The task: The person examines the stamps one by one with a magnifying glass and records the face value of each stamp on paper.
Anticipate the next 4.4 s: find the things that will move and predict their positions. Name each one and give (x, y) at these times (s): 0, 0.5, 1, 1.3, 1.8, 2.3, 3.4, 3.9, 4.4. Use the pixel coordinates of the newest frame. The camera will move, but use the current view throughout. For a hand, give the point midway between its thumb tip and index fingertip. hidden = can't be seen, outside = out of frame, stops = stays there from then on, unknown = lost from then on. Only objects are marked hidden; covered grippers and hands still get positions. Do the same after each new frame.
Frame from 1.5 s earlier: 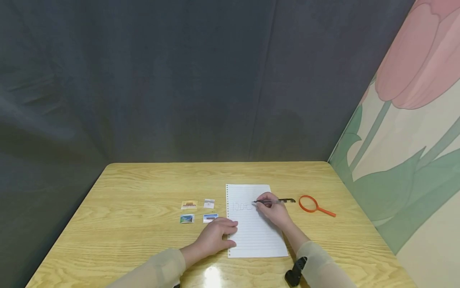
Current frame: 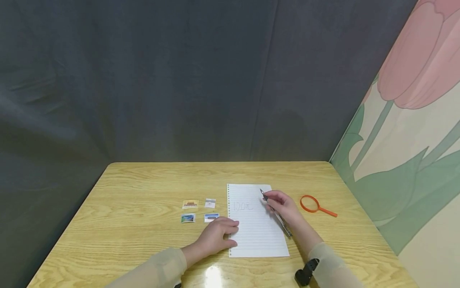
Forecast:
black and clear pen: (276, 214) (294, 214) (303, 218) (304, 221) stops
left hand: (238, 243) (237, 243) (237, 242) (236, 242) (237, 242) (242, 231) (213, 216) stops
right hand: (271, 197) (289, 203) (297, 212) (297, 213) (295, 214) (297, 207) (325, 201) (331, 204) (329, 210)

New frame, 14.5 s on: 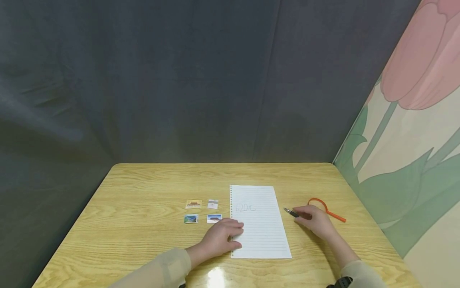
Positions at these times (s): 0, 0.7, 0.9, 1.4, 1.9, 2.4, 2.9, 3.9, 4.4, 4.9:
black and clear pen: (308, 224) (306, 223) (306, 223) (304, 222) (296, 223) (295, 215) (293, 202) (284, 201) stops
right hand: (299, 215) (298, 216) (299, 215) (298, 210) (292, 207) (287, 202) (280, 199) (274, 204) (273, 204) (273, 208)

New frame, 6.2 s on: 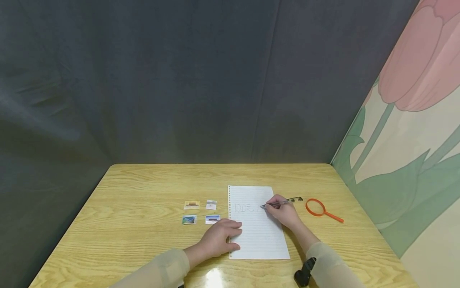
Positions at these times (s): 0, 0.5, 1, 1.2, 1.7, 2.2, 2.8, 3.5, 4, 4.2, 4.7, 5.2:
black and clear pen: (282, 202) (284, 203) (284, 202) (282, 202) (284, 202) (288, 201) (288, 201) (286, 205) (291, 203) (289, 202) (289, 201) (294, 203)
right hand: (272, 206) (275, 209) (274, 205) (273, 205) (275, 205) (278, 204) (279, 205) (277, 209) (281, 208) (280, 206) (279, 204) (284, 205)

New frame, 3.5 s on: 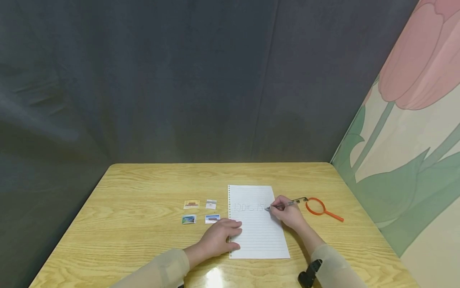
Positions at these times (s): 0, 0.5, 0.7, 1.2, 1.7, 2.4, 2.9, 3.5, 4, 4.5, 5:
black and clear pen: (286, 204) (291, 203) (289, 201) (289, 200) (294, 202) (292, 200) (292, 200) (294, 202) (292, 203) (294, 203) (295, 205)

